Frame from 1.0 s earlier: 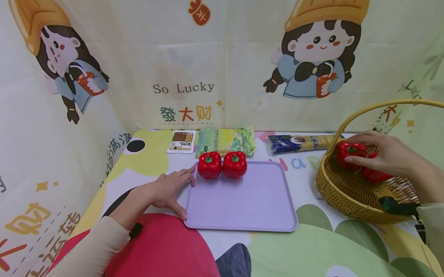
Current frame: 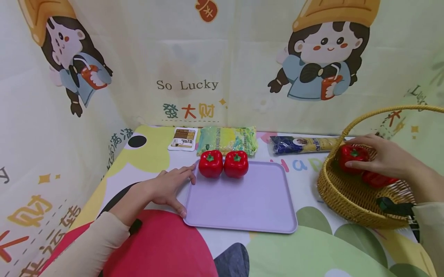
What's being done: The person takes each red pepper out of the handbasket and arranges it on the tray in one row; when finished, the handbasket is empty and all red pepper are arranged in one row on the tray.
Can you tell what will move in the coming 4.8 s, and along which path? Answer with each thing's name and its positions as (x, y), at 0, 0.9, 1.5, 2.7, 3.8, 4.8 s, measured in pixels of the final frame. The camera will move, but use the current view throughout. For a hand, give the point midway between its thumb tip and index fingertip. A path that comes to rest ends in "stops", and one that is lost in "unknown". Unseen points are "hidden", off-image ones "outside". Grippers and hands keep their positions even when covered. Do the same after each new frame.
red bell pepper: (354, 158) (356, 162) (356, 161) (362, 160) (364, 158) (334, 161)
right hand: (350, 156) (352, 164) (353, 163) (359, 161) (363, 157) (331, 168)

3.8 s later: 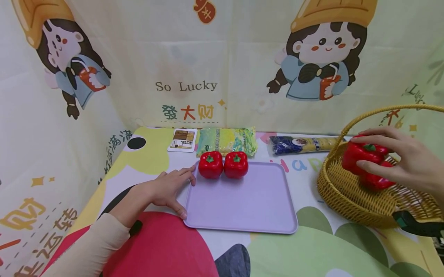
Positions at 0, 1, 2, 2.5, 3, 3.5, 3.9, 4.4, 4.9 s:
red bell pepper: (363, 157) (333, 161) (302, 167) (289, 168) (277, 169) (270, 168) (266, 167) (263, 167) (260, 166)
right hand: (362, 156) (330, 167) (299, 173) (287, 173) (275, 172) (267, 170) (263, 170) (260, 171) (257, 168)

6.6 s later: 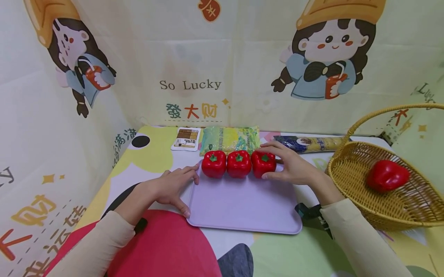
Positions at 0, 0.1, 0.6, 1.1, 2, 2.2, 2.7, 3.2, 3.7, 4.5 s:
right hand: (261, 166) (261, 165) (261, 163) (265, 161) (287, 158) (294, 159) (311, 158) (336, 160) (358, 162) (372, 158)

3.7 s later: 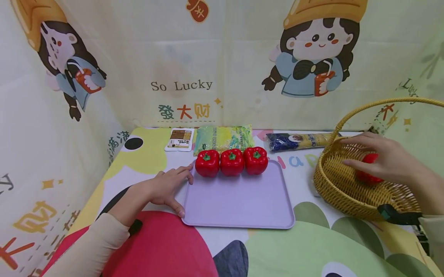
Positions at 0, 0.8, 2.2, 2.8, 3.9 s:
right hand: (346, 156) (359, 152) (374, 157) (364, 165) (357, 169)

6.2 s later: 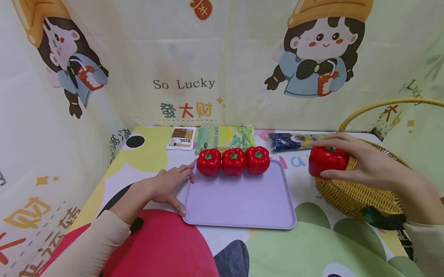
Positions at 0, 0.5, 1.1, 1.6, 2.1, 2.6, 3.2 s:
red bell pepper: (328, 162) (310, 161) (296, 160) (290, 162) (285, 164) stops
right hand: (321, 163) (304, 161) (290, 162) (285, 167) (281, 166) (278, 165) (277, 164)

